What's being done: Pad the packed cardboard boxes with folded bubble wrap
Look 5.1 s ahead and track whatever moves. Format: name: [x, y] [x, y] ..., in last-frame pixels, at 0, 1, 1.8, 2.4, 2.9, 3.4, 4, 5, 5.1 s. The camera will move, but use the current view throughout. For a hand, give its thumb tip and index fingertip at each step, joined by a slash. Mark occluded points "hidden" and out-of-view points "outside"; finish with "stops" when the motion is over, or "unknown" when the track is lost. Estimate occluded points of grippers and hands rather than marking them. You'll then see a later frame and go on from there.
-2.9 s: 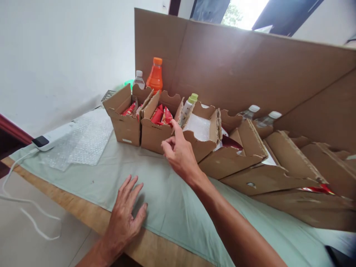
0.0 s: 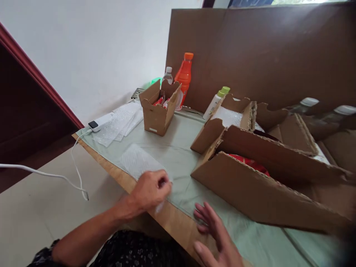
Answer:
bubble wrap sheet: [142, 168] [224, 224] [239, 262] [221, 242] [225, 248] [224, 253] [224, 257] [186, 188] [184, 184]
left hand: [167, 181]/[166, 186] [185, 213]/[187, 211] [188, 194]/[187, 200] [185, 218]/[192, 212] [163, 247]/[186, 228] [178, 210]/[176, 203] [175, 204]/[170, 205] [165, 217]/[178, 208] [165, 206]/[174, 197]

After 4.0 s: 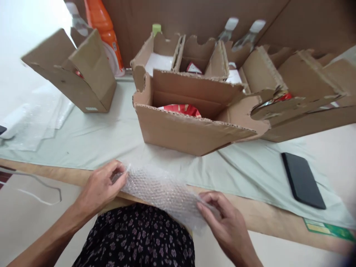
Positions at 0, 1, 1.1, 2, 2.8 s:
bubble wrap sheet: [162, 193] [134, 159] [132, 154] [131, 159] [129, 158]
left hand: [125, 172]/[123, 175] [119, 187]/[126, 174] [117, 178]/[122, 166] [115, 176]/[121, 169] [115, 163]/[119, 160]
right hand: [199, 201]/[201, 201] [151, 183]/[147, 177] [153, 185]/[151, 173] [136, 170]/[132, 168] [135, 168]/[130, 162]

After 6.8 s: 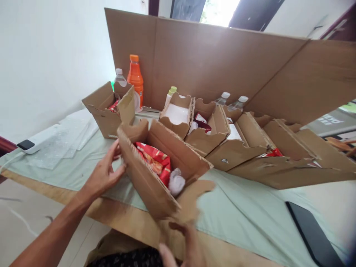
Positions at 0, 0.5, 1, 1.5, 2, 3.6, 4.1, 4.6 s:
cardboard box with red snack bags: [161, 171] [141, 157] [143, 124] [146, 117] stops
labeled cardboard box with snack bags: [111, 111] [111, 111] [111, 111] [111, 111] [111, 111] [207, 162] [196, 160] [196, 160]
bubble wrap sheet: [176, 182] [144, 176] hidden hidden hidden hidden hidden hidden
bubble wrap sheet: [51, 147] [51, 147] [51, 147] [51, 147] [51, 147] [51, 147] [48, 146] [89, 164]
left hand: [129, 167]/[126, 147] [127, 185]/[126, 163] [130, 145]/[129, 146] [125, 159]/[126, 155] [110, 180]/[114, 179] [135, 180]/[135, 165] [55, 161]/[59, 159] [117, 190]/[121, 194]

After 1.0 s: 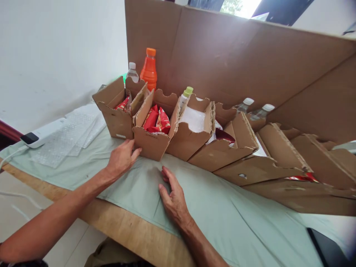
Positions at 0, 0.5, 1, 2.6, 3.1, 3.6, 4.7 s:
cardboard box with red snack bags: [156, 128] [159, 119] stops
labeled cardboard box with snack bags: [121, 109] [121, 109] [121, 109] [229, 179] [219, 177] stops
bubble wrap sheet: [57, 145] [57, 145] [57, 145] [57, 145] [51, 144] [96, 175] [202, 236]
left hand: [139, 149]/[138, 148] [132, 164]/[133, 158] [116, 186]/[120, 185] [143, 189]/[143, 171] [58, 159]/[63, 157] [125, 205]/[129, 208] [160, 222]/[169, 219]
right hand: [161, 186]/[161, 168] [161, 185]/[157, 176] [122, 125]/[122, 105] [213, 222]/[216, 207] unknown

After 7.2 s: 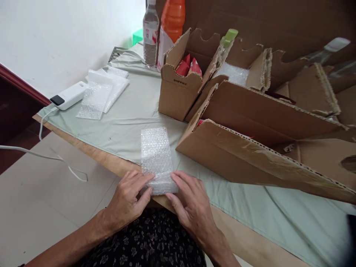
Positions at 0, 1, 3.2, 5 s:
labeled cardboard box with snack bags: [261, 141] [261, 141] [261, 141] [140, 76]
bubble wrap sheet: [157, 163] [159, 174] [268, 148] [149, 73]
left hand: [149, 184]/[156, 177] [149, 188]/[156, 176] [170, 171]/[172, 145] unknown
right hand: [174, 192]/[169, 181] [171, 189]/[164, 180] outside [144, 122]/[161, 97]

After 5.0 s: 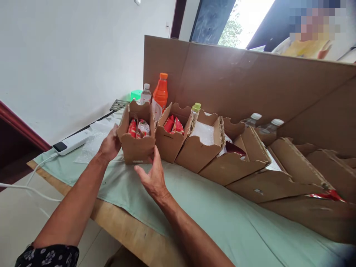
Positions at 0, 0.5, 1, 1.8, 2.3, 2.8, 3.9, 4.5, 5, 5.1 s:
labeled cardboard box with snack bags: [137, 135] [138, 125] [136, 122] [136, 122] [136, 122] [136, 122] [136, 122] [136, 122] hidden hidden
cardboard box with white padding: [201, 141] [201, 141] [201, 141] [201, 141] [198, 142] [189, 139] stops
cardboard box with white carton: [278, 174] [278, 174] [278, 174] [278, 174] [278, 174] [278, 174] [274, 169] [265, 167] stops
cardboard box with red and clear packet: [323, 193] [323, 193] [323, 193] [323, 193] [323, 193] [323, 193] [323, 193] [326, 190] [323, 191] [328, 187]
bubble wrap sheet: [144, 129] [145, 121] hidden hidden hidden hidden hidden hidden hidden hidden
right hand: [138, 167]/[152, 146] [134, 160]/[145, 141] [164, 170]/[167, 155] [188, 178]/[189, 165] [190, 177]/[194, 162] [228, 193]/[230, 181] [258, 206]/[261, 194] [315, 238]/[315, 225] [314, 240]/[311, 224] outside/[352, 249]

